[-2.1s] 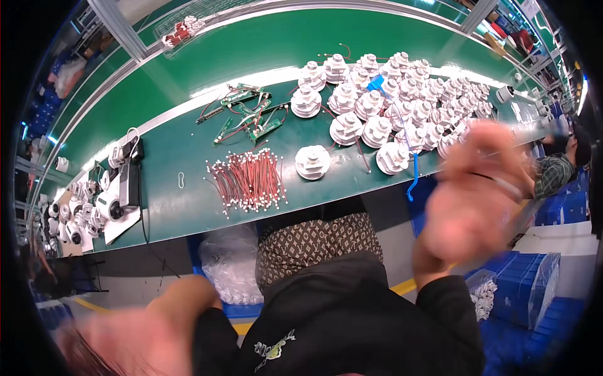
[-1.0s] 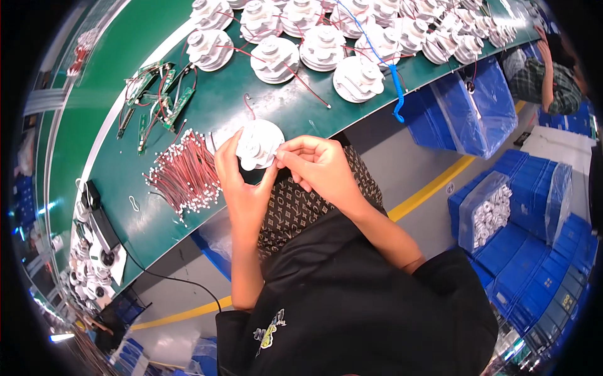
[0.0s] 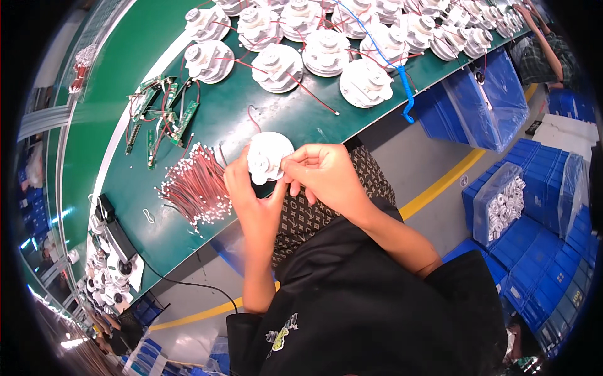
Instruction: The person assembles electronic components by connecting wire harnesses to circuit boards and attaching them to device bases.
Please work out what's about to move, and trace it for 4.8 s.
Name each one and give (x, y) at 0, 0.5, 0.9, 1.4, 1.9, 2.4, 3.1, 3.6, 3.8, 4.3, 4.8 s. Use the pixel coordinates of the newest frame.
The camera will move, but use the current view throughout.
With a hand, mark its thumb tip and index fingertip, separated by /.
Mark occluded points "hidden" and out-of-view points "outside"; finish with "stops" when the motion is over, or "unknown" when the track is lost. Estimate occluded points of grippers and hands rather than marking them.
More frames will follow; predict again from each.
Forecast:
red wire harness with white plugs: (282, 168) (292, 156) (304, 162) (303, 164) hidden hidden hidden hidden hidden hidden hidden
green wired circuit board set: (184, 123) (184, 123) (184, 123) (173, 132) (153, 146) (116, 177) (137, 189) (144, 194) (153, 194) (200, 204) (230, 203)
left hand: (285, 175)/(249, 146) (227, 194)/(208, 176) (192, 158)/(174, 150) (170, 141)/(166, 139) (144, 163)/(137, 152) (108, 190)/(104, 172) (122, 191)/(116, 181) (121, 184)/(120, 154) (124, 188)/(122, 164) (185, 216)/(184, 180) (223, 199)/(227, 173)
right hand: (285, 165)/(282, 168) (301, 156)/(305, 153) (323, 153)/(317, 139) (334, 167)/(328, 159) (255, 126)/(256, 100) (237, 113)/(239, 93) (253, 129)/(244, 118) (255, 133)/(243, 132) (260, 130)/(247, 133) (261, 146)/(253, 138) (248, 189)/(239, 185)

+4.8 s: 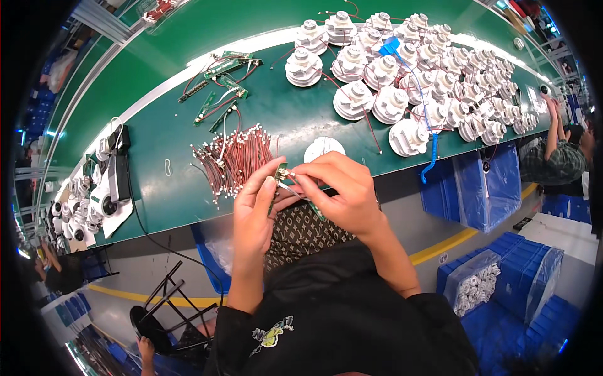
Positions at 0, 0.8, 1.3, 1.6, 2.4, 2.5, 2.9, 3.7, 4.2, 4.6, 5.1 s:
green wired circuit board set: (286, 183) (306, 190) (301, 185) (325, 169) (323, 163) (325, 162) (327, 152) (309, 183) (307, 194) (281, 203) (278, 203)
left hand: (270, 180)/(280, 161) (296, 189)/(294, 163) (298, 192)/(286, 159) (253, 238)/(247, 223) (250, 229)/(253, 222) (256, 224)/(256, 216) (268, 213)/(267, 203) (302, 192)/(298, 168) (302, 192)/(306, 175) (270, 194)/(274, 177) (264, 193)/(269, 175)
right hand: (304, 179)/(302, 171) (306, 179)/(302, 172) (309, 166)/(305, 159) (336, 154)/(333, 147) (334, 150)/(330, 144) (335, 149)/(331, 141) (336, 141)/(333, 131) (319, 179)/(312, 170) (350, 170)/(352, 154) (375, 165)/(375, 158) (391, 156)/(383, 137)

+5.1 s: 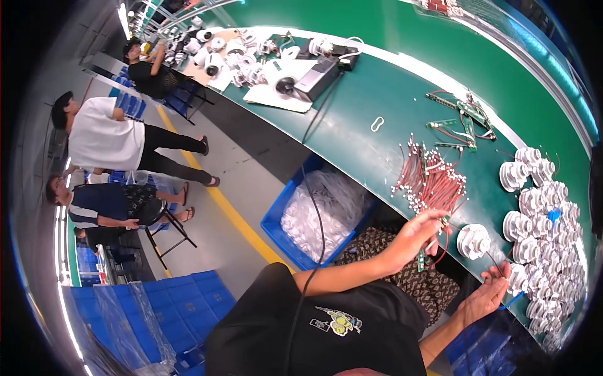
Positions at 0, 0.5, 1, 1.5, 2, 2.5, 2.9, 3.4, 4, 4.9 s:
red wire harness with white plugs: (493, 260) (483, 246) (483, 256) (477, 257) hidden hidden hidden hidden (476, 257) (477, 259)
green wired circuit board set: (435, 237) (437, 242) (445, 252) (444, 252) (442, 251) (448, 256) (449, 253) (445, 243) (442, 244) (451, 255)
left hand: (437, 222)/(447, 214) (438, 227)/(449, 222) (448, 237)/(458, 229) (447, 238)/(456, 229) (442, 239)/(450, 227) (452, 250)/(463, 233) (452, 248)/(463, 233) (446, 229)/(456, 219) (445, 230)/(454, 224) (452, 251)/(460, 234)
right hand: (506, 279)/(510, 264) (474, 255)/(474, 248) (463, 257)/(467, 251) (455, 255)/(459, 252) (451, 248)/(460, 244) (458, 254)/(466, 245) (459, 253)/(466, 245) (464, 261)/(467, 254) (453, 259)/(459, 250) (452, 260)/(459, 257)

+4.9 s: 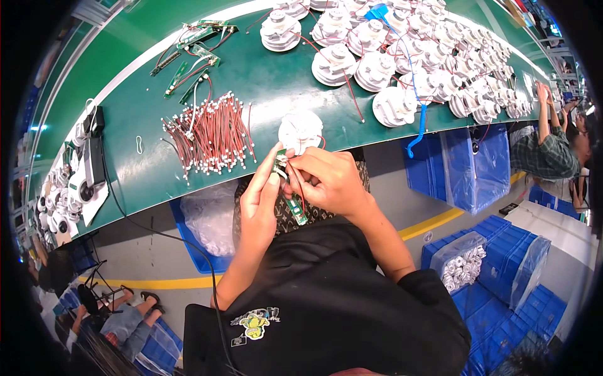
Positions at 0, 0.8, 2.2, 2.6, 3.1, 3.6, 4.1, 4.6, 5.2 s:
white round device base: (301, 131) (301, 131) (301, 131) (301, 131) (301, 131) (289, 130) outside (140, 23) (140, 23)
white round device base: (476, 7) (476, 7) (476, 7) (476, 7) (476, 7) (476, 7) (476, 7) outside hidden
red wire harness with white plugs: (324, 142) (323, 145) (324, 145) (323, 145) (297, 146) (292, 101) hidden hidden hidden
green wired circuit board set: (285, 174) (280, 181) (281, 176) (281, 177) (281, 174) (276, 101) outside (159, 15) (159, 15)
left hand: (276, 174)/(275, 145) (285, 189)/(272, 150) (283, 178)/(277, 149) (296, 188)/(277, 154) (309, 195)/(267, 138) (301, 139)/(279, 65) outside outside outside
right hand: (293, 175)/(295, 167) (283, 173)/(284, 165) (294, 169)/(295, 160) (292, 169)/(293, 160) (311, 161)/(309, 143) (369, 140)/(325, 126) (299, 146)/(298, 142) (290, 165)/(292, 160) (301, 152)/(299, 146)

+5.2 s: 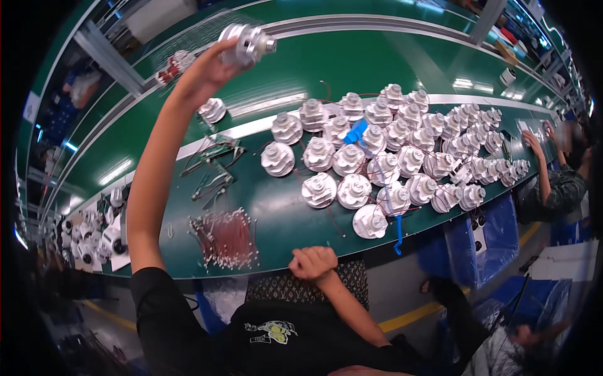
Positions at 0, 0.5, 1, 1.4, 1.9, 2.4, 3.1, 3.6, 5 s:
white round device base: (245, 45) (271, 252) (289, 240) (297, 226) (298, 228) (298, 228) (298, 228) (298, 228) (290, 245)
red wire harness with white plugs: hidden hidden hidden (233, 230) (255, 268) (298, 287) (312, 249) (309, 244) (314, 249)
left hand: (237, 50)/(249, 47) (274, 263)/(286, 236) (293, 253)/(286, 220) (258, 236)/(250, 230) (256, 243)/(258, 241) (292, 278)/(293, 284) (301, 243)/(277, 206) (302, 241)/(287, 209) (204, 198)/(195, 187)
right hand: (297, 255)/(296, 251) (311, 264)/(310, 239) (293, 248)/(309, 218) (292, 237)/(319, 210) (305, 263)/(317, 247) (303, 267)/(298, 261) (308, 237)/(306, 236) (306, 235)/(303, 235) (340, 260)/(338, 251)

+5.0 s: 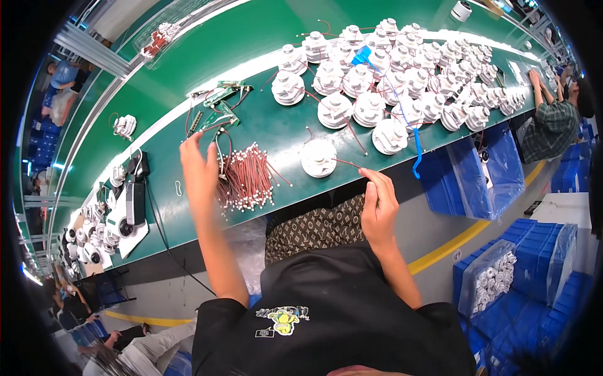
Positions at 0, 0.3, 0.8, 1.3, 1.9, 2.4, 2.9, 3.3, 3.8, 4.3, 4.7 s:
red wire harness with white plugs: (347, 164) (352, 160) (364, 153) stops
green wired circuit board set: (219, 155) (221, 168) (206, 163) (196, 139) (200, 192) (268, 213) (271, 206) (272, 201) (277, 187) stops
left hand: (213, 147)/(202, 138) (229, 177)/(215, 166) (210, 160)/(207, 155) (175, 141)/(181, 131) (170, 193)/(174, 165) (248, 192)/(276, 173) (260, 189)/(270, 166) (263, 187)/(270, 167) (273, 187)/(269, 163) (278, 190)/(268, 166) (276, 192)/(269, 167)
right hand: (369, 182)/(365, 173) (333, 148)/(331, 138) (306, 137)/(306, 136) (303, 116)/(303, 112) (323, 120)/(310, 109) (316, 145)/(305, 134) (284, 184)/(282, 176) (284, 188)/(282, 182) stops

